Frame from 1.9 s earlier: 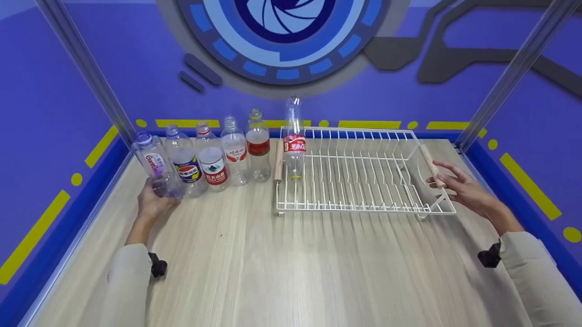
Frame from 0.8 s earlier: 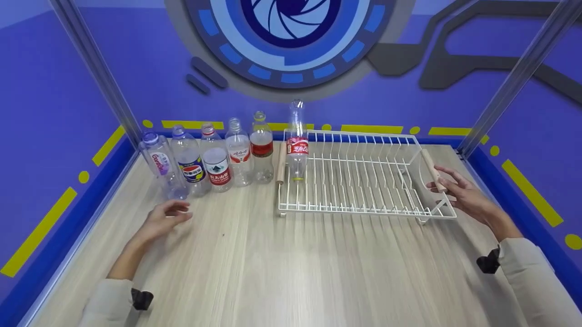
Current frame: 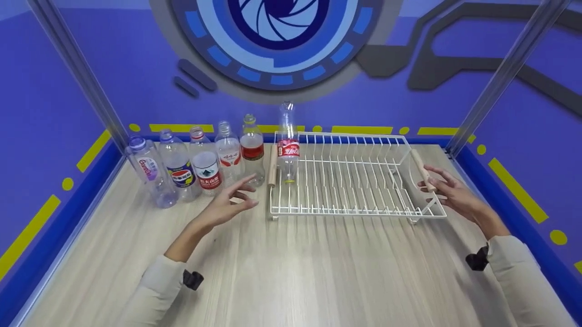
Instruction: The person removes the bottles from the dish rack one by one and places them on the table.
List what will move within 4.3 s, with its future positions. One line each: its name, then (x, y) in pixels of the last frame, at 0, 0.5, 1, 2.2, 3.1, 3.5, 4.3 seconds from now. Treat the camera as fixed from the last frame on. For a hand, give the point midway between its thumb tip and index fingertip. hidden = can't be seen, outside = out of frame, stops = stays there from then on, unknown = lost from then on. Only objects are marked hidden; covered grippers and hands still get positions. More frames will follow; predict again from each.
clear Coca-Cola bottle with red label and yellow neck ring: (288, 145) (288, 145) (288, 145) (288, 145) (288, 144) (287, 146) (314, 143)
left hand: (260, 191) (275, 190) stops
right hand: (429, 177) (428, 177) (429, 177) (334, 150) (293, 167) (295, 163) (329, 154)

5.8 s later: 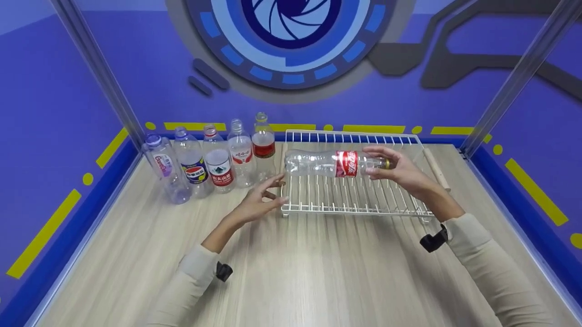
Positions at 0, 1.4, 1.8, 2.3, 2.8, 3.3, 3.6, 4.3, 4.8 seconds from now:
clear Coca-Cola bottle with red label and yellow neck ring: (336, 164) (323, 186) (321, 197) (288, 178) (243, 149) (204, 147) (192, 147) (149, 161) (110, 166)
left hand: (289, 189) (293, 199) (289, 203) (259, 193) (227, 183) (215, 181) (207, 181) (180, 185) (145, 185)
right hand: (367, 165) (358, 183) (371, 179) (420, 162) (443, 163) (442, 168) (441, 170) (441, 178) (440, 181)

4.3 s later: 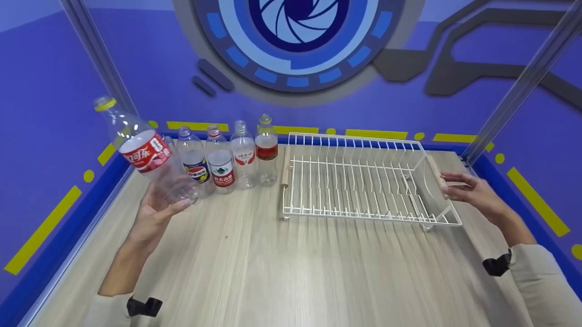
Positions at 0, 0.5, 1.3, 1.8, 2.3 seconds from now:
clear Coca-Cola bottle with red label and yellow neck ring: (152, 160) (112, 164) (118, 174) (131, 178) (142, 179)
left hand: (182, 185) (147, 184) (142, 193) (152, 198) (158, 199)

